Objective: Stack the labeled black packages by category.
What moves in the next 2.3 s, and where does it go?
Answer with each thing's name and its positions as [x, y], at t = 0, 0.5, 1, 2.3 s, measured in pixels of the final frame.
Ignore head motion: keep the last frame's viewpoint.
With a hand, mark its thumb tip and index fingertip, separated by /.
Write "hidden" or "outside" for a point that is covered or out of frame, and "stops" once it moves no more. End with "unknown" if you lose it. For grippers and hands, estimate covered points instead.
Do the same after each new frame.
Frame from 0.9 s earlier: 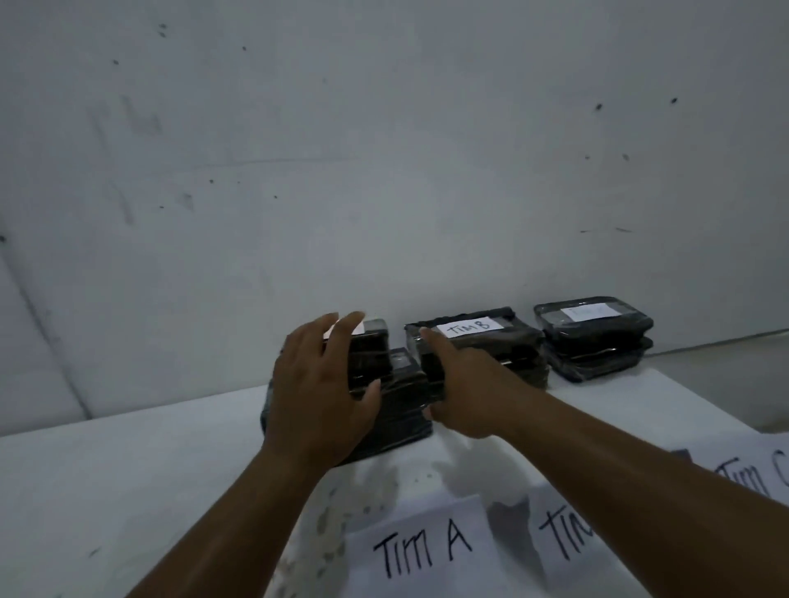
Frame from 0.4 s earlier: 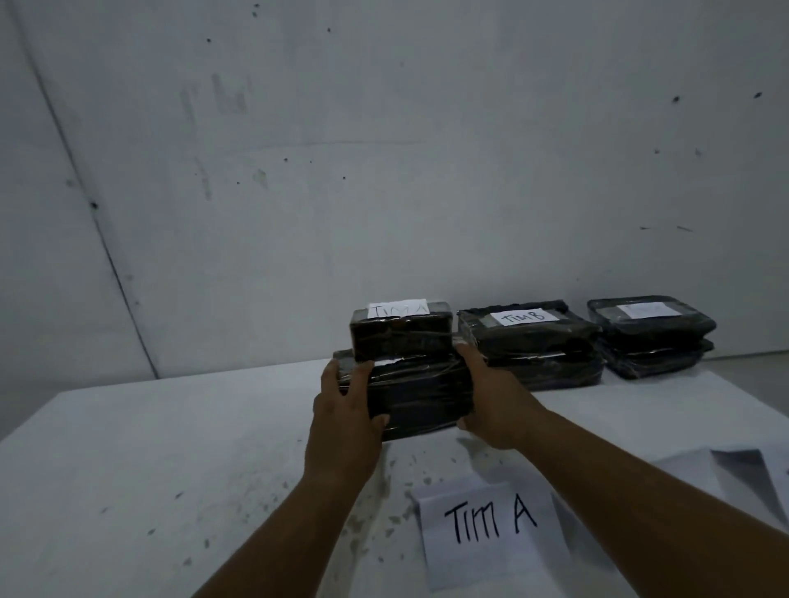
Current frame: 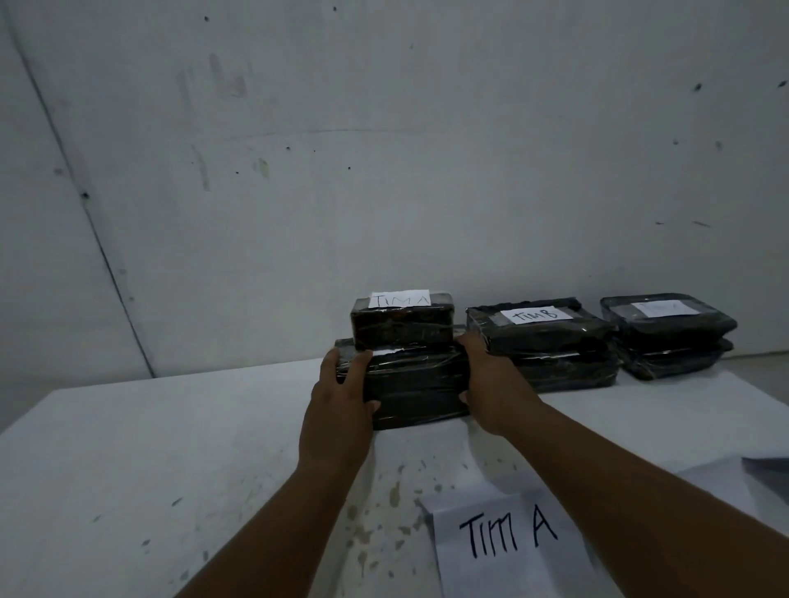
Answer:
folded paper sign reading Tim A: [508, 538] [508, 538] [508, 538] [437, 546]
left hand: [373, 400]/[363, 350] [379, 401]/[340, 352] [435, 546]/[399, 505] [372, 566]/[356, 531]
right hand: [465, 393]/[455, 342] [457, 384]/[465, 306] [528, 530]/[551, 462] [470, 597]/[507, 526]

